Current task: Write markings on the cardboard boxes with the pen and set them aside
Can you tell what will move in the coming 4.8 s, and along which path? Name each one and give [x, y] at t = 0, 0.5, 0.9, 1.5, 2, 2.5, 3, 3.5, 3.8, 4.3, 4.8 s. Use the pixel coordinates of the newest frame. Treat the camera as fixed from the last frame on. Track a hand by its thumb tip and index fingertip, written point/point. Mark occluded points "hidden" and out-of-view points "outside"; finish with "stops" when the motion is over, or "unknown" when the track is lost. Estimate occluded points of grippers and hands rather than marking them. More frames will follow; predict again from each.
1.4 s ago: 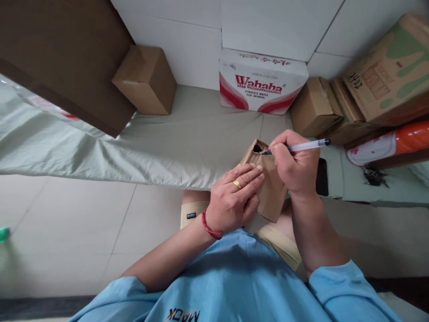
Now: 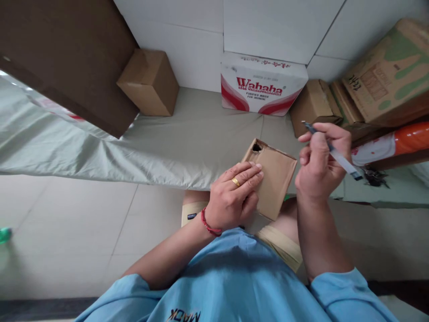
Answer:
plain brown cardboard box with black corner mark: [267, 179] [266, 174] [269, 166] [275, 168] [261, 158] [256, 161] [241, 157] [221, 158] [221, 159] [235, 172] [147, 118]
pen: [333, 152] [297, 165] [293, 162] stops
black smartphone: [323, 176] [323, 176] [322, 174] [325, 173] [358, 192] [310, 183] [336, 172] [329, 176] stops
left hand: [252, 188]/[267, 177] [252, 194]/[258, 169] [252, 194]/[257, 168] [267, 196]/[262, 171] [269, 188]/[268, 172] [260, 187]/[264, 179] [224, 181]/[214, 162] [185, 164]/[189, 160] [198, 167]/[193, 165] [190, 170]/[193, 161] [127, 144]/[132, 144]
right hand: [318, 135]/[309, 129] [294, 169]/[304, 158] [306, 178]/[324, 180] [311, 177]/[325, 177] [277, 189]/[314, 166] [266, 187]/[301, 165] [317, 177]/[341, 175] [315, 175]/[332, 177] [317, 174]/[332, 174] [254, 215]/[241, 193] [185, 167]/[188, 141]

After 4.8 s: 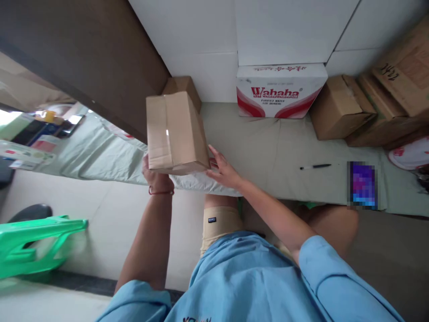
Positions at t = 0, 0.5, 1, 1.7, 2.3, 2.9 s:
plain brown cardboard box with black corner mark: [176, 133] [183, 134] [183, 135] [162, 137] [153, 135] [151, 137]
left hand: [162, 156]/[166, 156] [206, 164]/[190, 155] [192, 148]/[155, 132] [160, 148]/[132, 135] [199, 135]/[200, 127] [202, 138]/[200, 136]
right hand: [206, 174]/[208, 150] [250, 177]/[246, 169] [253, 177]/[249, 176] [253, 177]/[248, 177] [252, 178]/[248, 178] [250, 179]/[245, 179]

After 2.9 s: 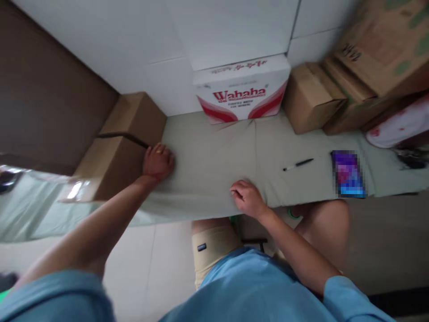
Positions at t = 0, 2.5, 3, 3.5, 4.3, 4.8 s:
green-printed coconut cardboard box: [385, 45] [238, 161] [245, 175] [234, 158] [221, 180] [234, 188]
left hand: [173, 156]/[171, 153] [202, 186]/[196, 172] [179, 180]/[198, 173] [206, 189]/[217, 185] [194, 206]/[201, 203] [199, 195]/[212, 192]
right hand: [233, 192]/[228, 194] [279, 140]/[262, 142] [274, 190]/[277, 167] [237, 232]/[227, 209] [221, 236]/[211, 224] [249, 226]/[237, 218]

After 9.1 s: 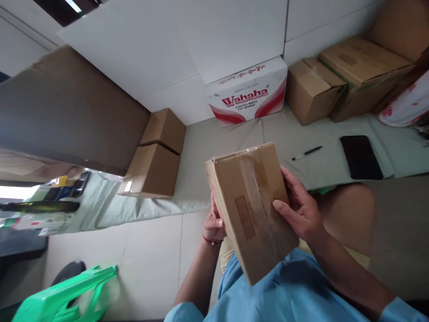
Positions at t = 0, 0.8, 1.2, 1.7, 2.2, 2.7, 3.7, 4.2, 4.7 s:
pen: [307, 153] [307, 153] [307, 153] [310, 150] [315, 144] [326, 133] [312, 129] [310, 128] [315, 131]
green-printed coconut cardboard box: [253, 210] [264, 194] [270, 183] [272, 179] [265, 175] stops
left hand: [223, 220]/[219, 192] [249, 242]/[240, 213] [242, 215]/[244, 200] [261, 212]/[285, 170] [283, 205]/[272, 168] [285, 147]/[275, 154] stops
right hand: [276, 201]/[279, 169] [268, 155]/[266, 156] [308, 145]/[301, 140] unknown

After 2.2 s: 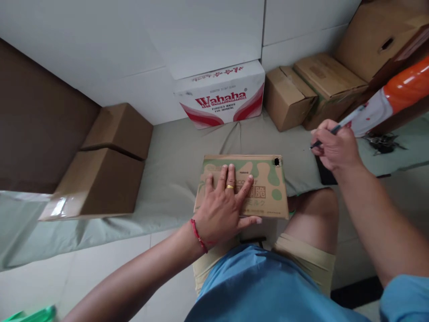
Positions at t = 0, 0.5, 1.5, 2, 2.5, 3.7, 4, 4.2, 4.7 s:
pen: [295, 160] [307, 156] [294, 148] [293, 147] [298, 150] [303, 151] [307, 154] stops
left hand: [261, 219]/[250, 178] [264, 156]/[254, 162] stops

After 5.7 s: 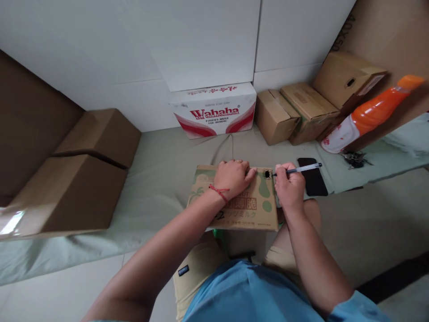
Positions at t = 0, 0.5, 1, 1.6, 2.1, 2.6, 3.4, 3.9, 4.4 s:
pen: [298, 170] [299, 172] [279, 171] stops
black smartphone: [313, 178] [313, 178] [311, 173] [313, 175] [296, 203] [288, 198] [314, 178] [316, 173] [318, 178]
left hand: [256, 168]/[247, 174] [246, 166]/[243, 159] [183, 236]/[160, 209] [237, 224]/[236, 202] [240, 225]/[236, 203] [240, 224]/[236, 203] [241, 226]/[239, 203] [218, 229]/[204, 210] unknown
right hand: [278, 164]/[279, 175] [291, 170]/[289, 168] [302, 178]/[320, 169] [303, 183]/[326, 180] [287, 216]/[301, 192] [269, 213]/[299, 190] [302, 187]/[322, 179] [306, 177]/[315, 173] [268, 227]/[269, 201]

